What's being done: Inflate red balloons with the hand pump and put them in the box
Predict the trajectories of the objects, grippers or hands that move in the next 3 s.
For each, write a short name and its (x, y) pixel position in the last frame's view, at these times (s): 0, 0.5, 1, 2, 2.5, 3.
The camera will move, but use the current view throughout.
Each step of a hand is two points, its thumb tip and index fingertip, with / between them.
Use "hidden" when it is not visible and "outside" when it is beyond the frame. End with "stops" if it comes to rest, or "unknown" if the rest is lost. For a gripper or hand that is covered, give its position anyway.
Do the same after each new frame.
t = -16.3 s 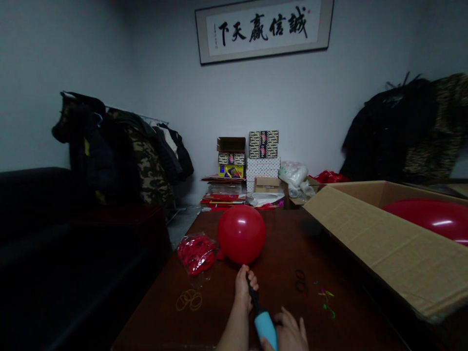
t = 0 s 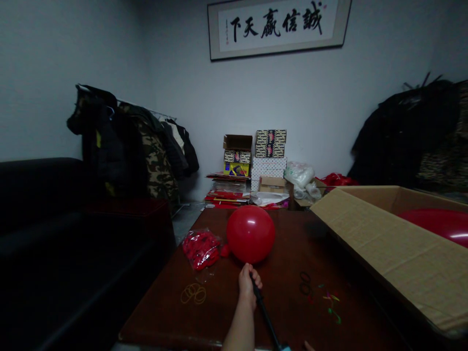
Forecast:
blue and black hand pump: (271, 328) (269, 327) (267, 317) (269, 328) (268, 324) (267, 319)

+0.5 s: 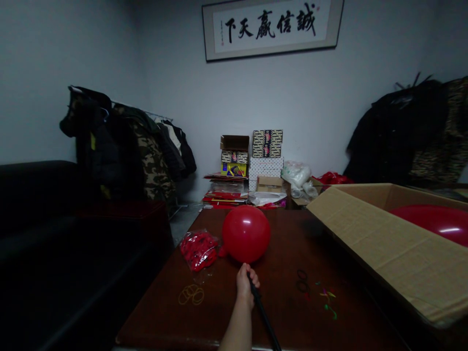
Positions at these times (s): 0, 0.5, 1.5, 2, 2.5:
blue and black hand pump: (268, 325) (265, 314) (267, 325) (267, 322) (266, 317)

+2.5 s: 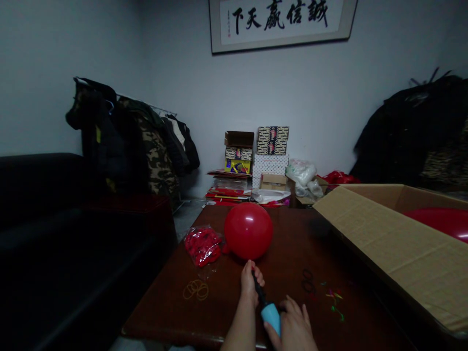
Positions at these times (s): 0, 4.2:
inflated red balloon: (249, 231) (235, 218)
blue and black hand pump: (271, 316) (286, 307)
left hand: (252, 259)/(254, 267) (253, 240)/(254, 249)
right hand: (270, 322)/(276, 318) (286, 307)/(290, 307)

